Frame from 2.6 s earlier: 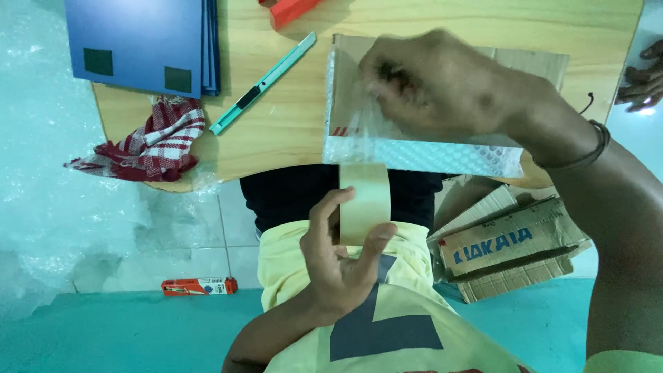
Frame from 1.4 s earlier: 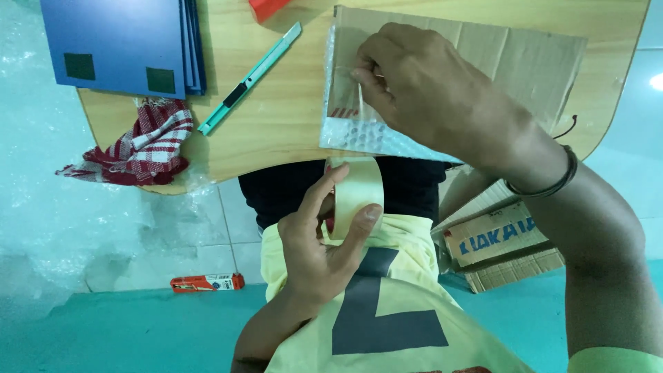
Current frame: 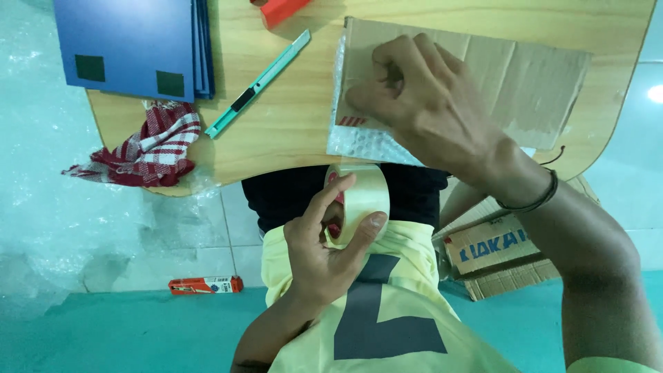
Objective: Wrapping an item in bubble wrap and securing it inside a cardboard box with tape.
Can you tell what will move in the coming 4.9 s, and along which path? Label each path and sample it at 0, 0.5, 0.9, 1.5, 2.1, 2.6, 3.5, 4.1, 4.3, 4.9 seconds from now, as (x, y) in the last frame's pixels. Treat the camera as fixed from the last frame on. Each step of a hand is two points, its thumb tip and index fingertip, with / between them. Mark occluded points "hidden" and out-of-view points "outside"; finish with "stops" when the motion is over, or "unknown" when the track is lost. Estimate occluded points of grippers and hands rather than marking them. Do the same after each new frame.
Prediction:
cardboard and bubble wrap package: (458, 96) (458, 96) (458, 96) (458, 96) (451, 101) (451, 106) (457, 106) (463, 107) (467, 107) (466, 120)
left hand: (381, 219)/(355, 178) (377, 219)/(350, 176) (367, 228)/(341, 184) (355, 213)/(335, 179) (360, 224)/(342, 190) (364, 217)/(346, 177) (358, 216)/(346, 177) (358, 210)/(367, 205) (358, 212)/(366, 208) (363, 230)/(369, 223)
right hand: (371, 87)/(361, 91) (385, 105)/(354, 86) (356, 106)/(360, 91) (350, 111)/(361, 92) (351, 135)/(364, 97) (345, 144)/(365, 97) (384, 82)/(377, 43) (411, 137)/(382, 98) (432, 124)/(387, 98) (446, 142)/(394, 123)

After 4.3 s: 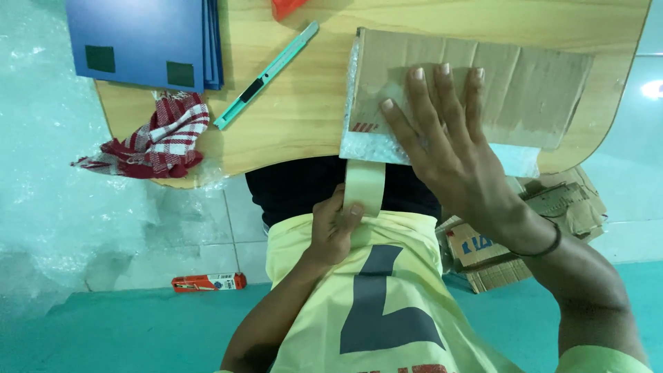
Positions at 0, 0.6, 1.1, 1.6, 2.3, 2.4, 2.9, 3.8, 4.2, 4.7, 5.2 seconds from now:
roll of clear packing tape: (364, 189) (368, 200) (374, 202) (379, 206) (386, 184) (387, 173) (388, 159) (386, 120) (386, 125) (387, 118) (397, 107)
cardboard and bubble wrap package: (462, 103) (461, 114) (464, 109) (467, 109) (477, 108) (480, 105) (481, 99) (483, 61) (482, 58) (483, 61) (502, 42)
left hand: (358, 208)/(366, 204) (364, 225)/(370, 218) (368, 227)/(374, 215) (375, 236)/(378, 227) (383, 225)/(386, 206) (385, 210)/(388, 179) (387, 193)/(387, 171) (388, 134)/(384, 150) (387, 114)/(376, 156) (390, 99)/(384, 133) (401, 135)/(400, 129)
right hand: (429, 122)/(386, 98) (442, 140)/(393, 121) (443, 141)/(399, 119) (432, 138)/(414, 112) (465, 141)/(415, 92) (448, 137)/(418, 85) (441, 119)/(431, 79) (445, 70)/(445, 39) (451, 62)/(448, 32) (405, 57)/(447, 38) (398, 25)/outside

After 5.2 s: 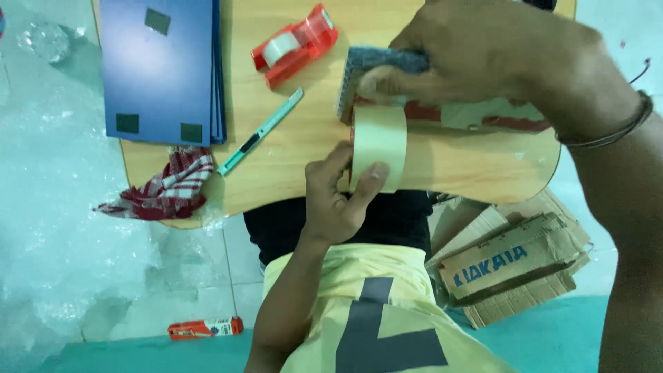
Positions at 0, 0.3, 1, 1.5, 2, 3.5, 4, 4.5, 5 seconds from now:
cardboard and bubble wrap package: (454, 93) (453, 95) (450, 91) (456, 93) (456, 92) (454, 105) stops
teal utility knife: (260, 133) (260, 133) (260, 133) (260, 133) (260, 133) (260, 135) (261, 139) (351, 117) (302, 119)
left hand: (378, 170)/(378, 165) (383, 155)/(376, 172) (381, 142)/(380, 160) (374, 156)/(361, 140) (374, 95)/(365, 63) (259, 149)/(256, 131) (249, 150)/(255, 134) (324, 119)/(362, 103) (276, 118)/(316, 101)
right hand: (369, 85)/(407, 63) (374, 86)/(407, 55) (373, 91)/(405, 53) (391, 86)/(411, 57) (399, 96)/(415, 79) (393, 97)/(415, 73) (389, 92)/(411, 76) (384, 100)/(420, 88) (390, 96)/(416, 84)

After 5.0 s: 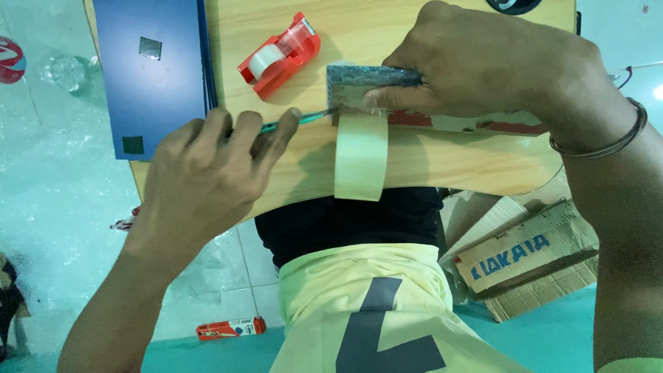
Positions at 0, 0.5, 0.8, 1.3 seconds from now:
teal utility knife: (276, 125) (315, 122) (279, 140) (308, 122)
left hand: (257, 125)/(295, 105) (287, 121)/(325, 100) (262, 136)/(296, 116) (286, 122)/(317, 95)

